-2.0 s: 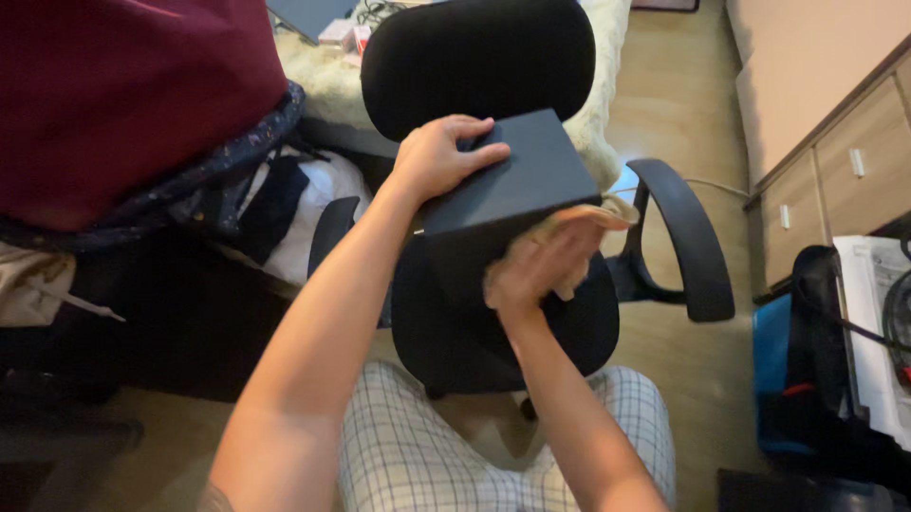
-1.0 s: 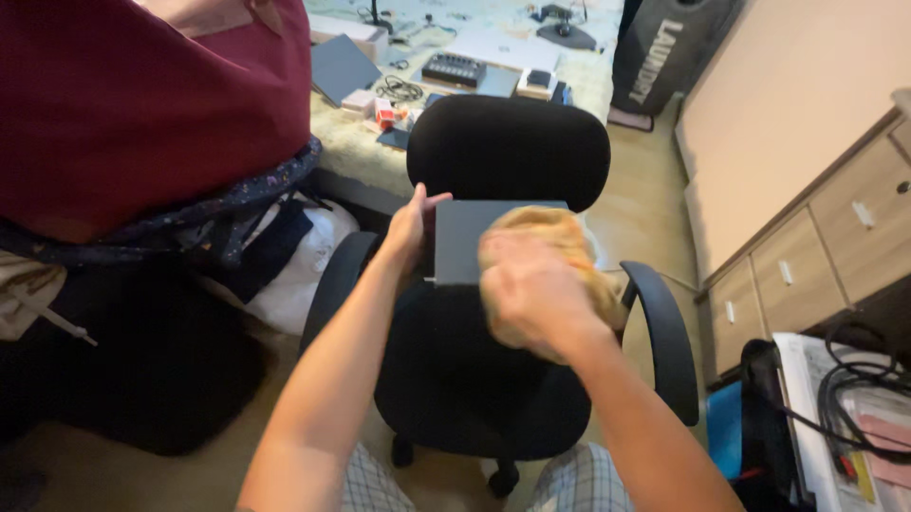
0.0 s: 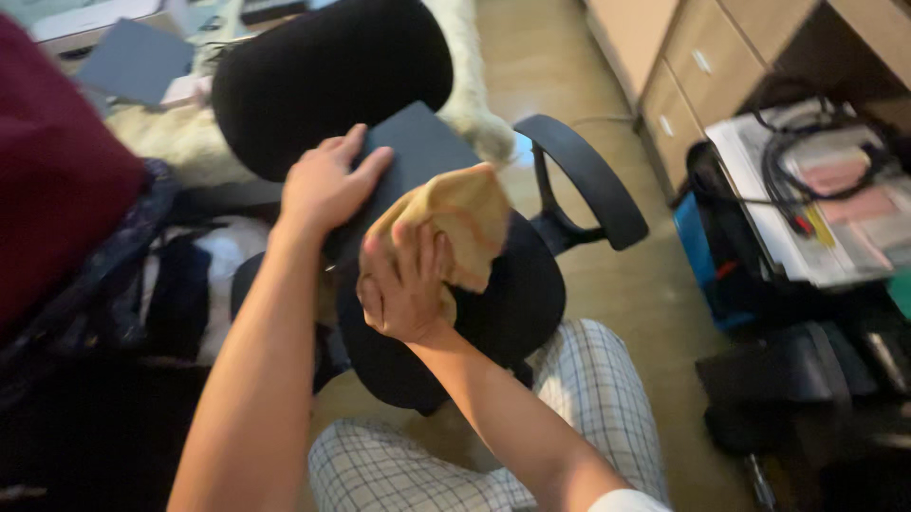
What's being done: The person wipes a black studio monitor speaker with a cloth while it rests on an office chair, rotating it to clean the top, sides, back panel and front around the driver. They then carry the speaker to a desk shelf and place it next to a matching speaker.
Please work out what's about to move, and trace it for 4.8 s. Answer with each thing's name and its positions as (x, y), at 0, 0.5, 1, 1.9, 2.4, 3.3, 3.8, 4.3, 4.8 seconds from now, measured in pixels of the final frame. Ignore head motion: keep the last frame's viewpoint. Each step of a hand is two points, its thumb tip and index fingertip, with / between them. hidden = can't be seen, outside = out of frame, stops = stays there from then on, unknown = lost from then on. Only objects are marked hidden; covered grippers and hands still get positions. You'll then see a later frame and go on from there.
black studio monitor speaker: (406, 199) (417, 196) (428, 208) (428, 209) (407, 205) (383, 229) (369, 225) (348, 287) (334, 261)
yellow cleaning cloth: (453, 225) (475, 225) (514, 279) (454, 313) (436, 258) (499, 179) (433, 221) (270, 243) (387, 145)
left hand: (386, 152)/(358, 120) (406, 163)/(367, 121) (409, 158)/(361, 120) (412, 162)/(366, 123) (392, 168)/(339, 130) (287, 137)/(297, 154) (255, 195)/(233, 183) (359, 302)/(205, 228) (349, 297)/(194, 227)
right hand: (369, 280)/(387, 230) (423, 234)/(452, 197) (476, 257)/(499, 245) (399, 322)/(428, 303) (413, 256)/(435, 222) (508, 144)/(493, 138) (436, 155)/(418, 142) (275, 245)/(265, 236) (367, 143)/(385, 133)

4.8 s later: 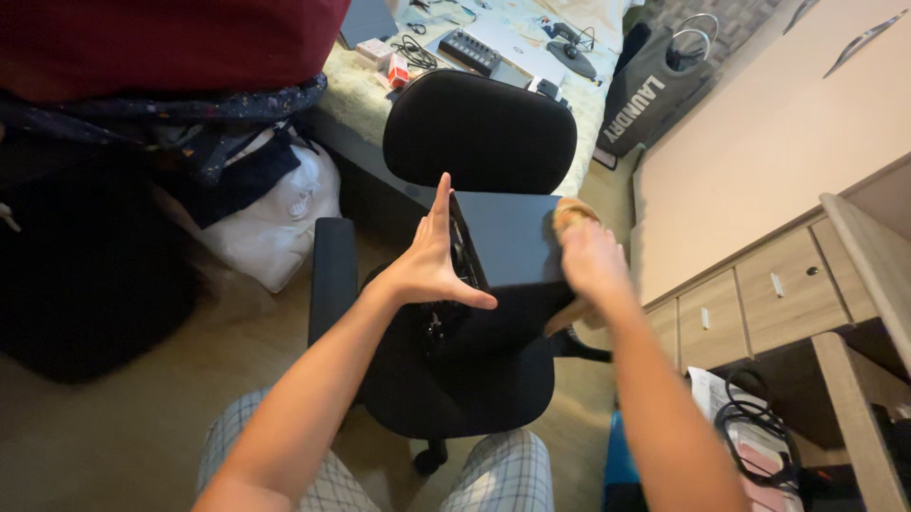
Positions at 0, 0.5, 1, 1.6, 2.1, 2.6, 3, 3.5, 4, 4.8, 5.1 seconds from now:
yellow cleaning cloth: (574, 235) (584, 256) (548, 223) (396, 442) (399, 224) (443, 205) (418, 240) (447, 215) (412, 303) (438, 229) (430, 214)
left hand: (485, 304)/(436, 178) (477, 304)/(436, 176) (398, 220)/(391, 170) (378, 430)/(426, 405) (386, 235)/(379, 202) (438, 215)/(441, 193) (409, 241)/(411, 223) (446, 218)/(447, 210) (419, 313)/(413, 293) (453, 270)/(440, 206) (453, 231)/(438, 191)
right hand: (570, 224)/(573, 226) (590, 245)/(578, 243) (539, 224)/(536, 215) (408, 448)/(403, 413) (552, 229)/(569, 215) (524, 232)/(533, 220) (526, 230)/(537, 221) (527, 229)/(536, 223) (525, 235)/(531, 224) stops

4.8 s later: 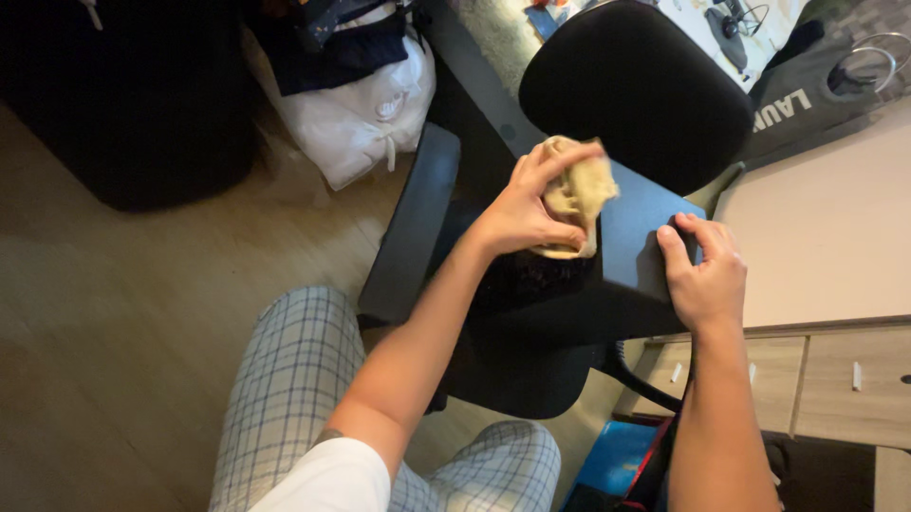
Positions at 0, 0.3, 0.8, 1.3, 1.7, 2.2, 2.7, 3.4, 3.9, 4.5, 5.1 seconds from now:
black studio monitor speaker: (605, 259) (601, 256) (597, 254) (588, 249) (594, 252) (592, 249) (592, 249) (587, 250) (601, 244) (602, 241) (606, 234)
yellow cleaning cloth: (576, 192) (570, 172) (560, 168) (486, 203) (560, 172) (495, 225) (462, 283) (476, 296) (539, 280) (531, 287) (507, 290)
left hand: (574, 242)/(591, 166) (589, 199)/(591, 148) (594, 177)/(590, 164) (507, 194)/(470, 175) (566, 175)/(565, 157) (498, 225)/(494, 227) (458, 272)/(455, 259) (473, 296)/(473, 292) (552, 310)/(553, 280) (565, 297)/(573, 265) (578, 289)/(590, 252)

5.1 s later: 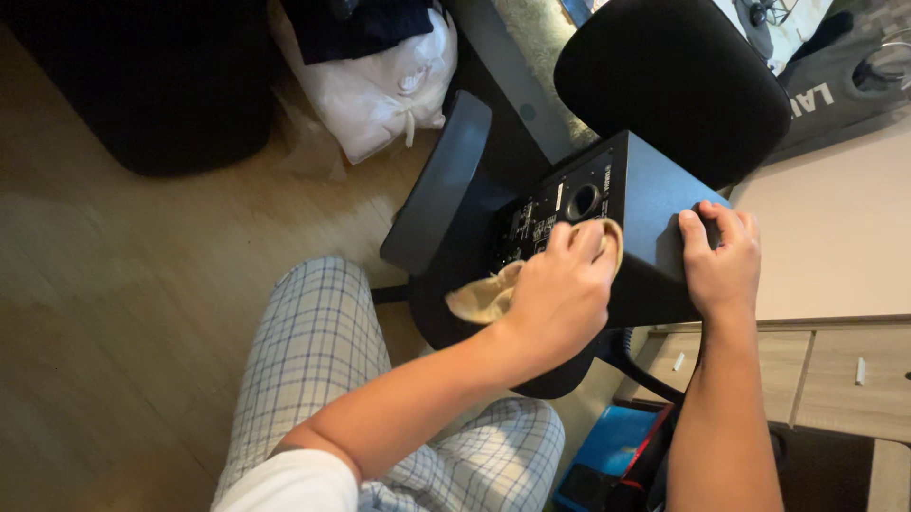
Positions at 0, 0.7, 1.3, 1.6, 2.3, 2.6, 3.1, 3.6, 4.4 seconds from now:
black studio monitor speaker: (623, 228) (611, 239) (605, 241) (598, 241) (599, 235) (601, 234) (595, 232) stops
yellow cleaning cloth: (520, 279) (573, 157) (593, 148) (498, 211) (432, 294) (522, 263) (539, 275) (427, 323) (473, 300)
left hand: (593, 282)/(608, 245) (568, 168)/(582, 166) (566, 176)/(613, 131) (494, 229)/(509, 200) (470, 305)/(469, 299) (523, 297)/(535, 265) (560, 313)/(569, 275) (472, 322)/(473, 283) (477, 287)/(486, 258)
right hand: (687, 214)/(700, 209) (677, 216)/(693, 212) (678, 219)/(692, 210) (672, 220)/(686, 210) stops

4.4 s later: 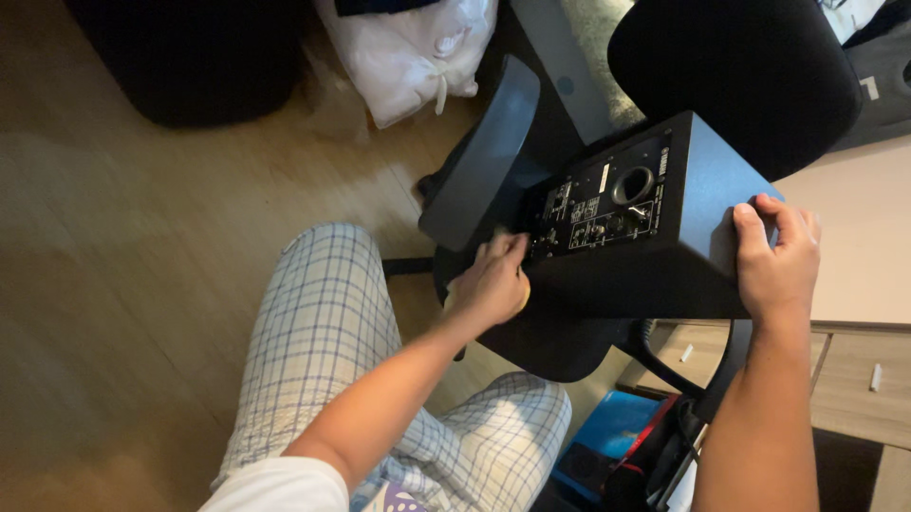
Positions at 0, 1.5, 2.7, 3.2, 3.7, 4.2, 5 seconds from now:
yellow cleaning cloth: (512, 284) (527, 258) (520, 235) (527, 232) (525, 241) (527, 258) (555, 210)
left hand: (519, 271)/(529, 241) (530, 241)/(528, 240) (524, 258)/(534, 237) (532, 272)/(549, 242) (512, 274)/(533, 253) (532, 271)/(548, 248) (542, 256)/(571, 221)

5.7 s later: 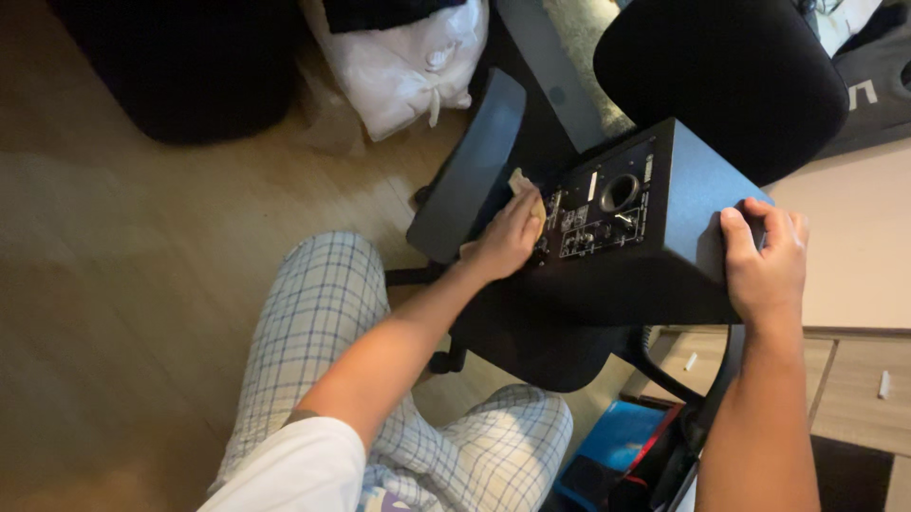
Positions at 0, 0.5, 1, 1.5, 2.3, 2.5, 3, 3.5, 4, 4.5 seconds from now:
black studio monitor speaker: (641, 228) (644, 228) (644, 224) (647, 226) (643, 226) (644, 229) (643, 226) (645, 225) (647, 226) (660, 225)
yellow cleaning cloth: (530, 202) (581, 183) (562, 204) (588, 233) (573, 213) (561, 213) (544, 238) (565, 244) (554, 259) (635, 183)
left hand: (533, 215)/(534, 186) (580, 215)/(587, 188) (563, 233)/(568, 212) (592, 276)/(607, 238) (583, 259)/(599, 226) (557, 239)/(567, 217) (566, 272)/(574, 247) (593, 280)/(604, 240) (561, 293)/(572, 256) (617, 207)/(638, 200)

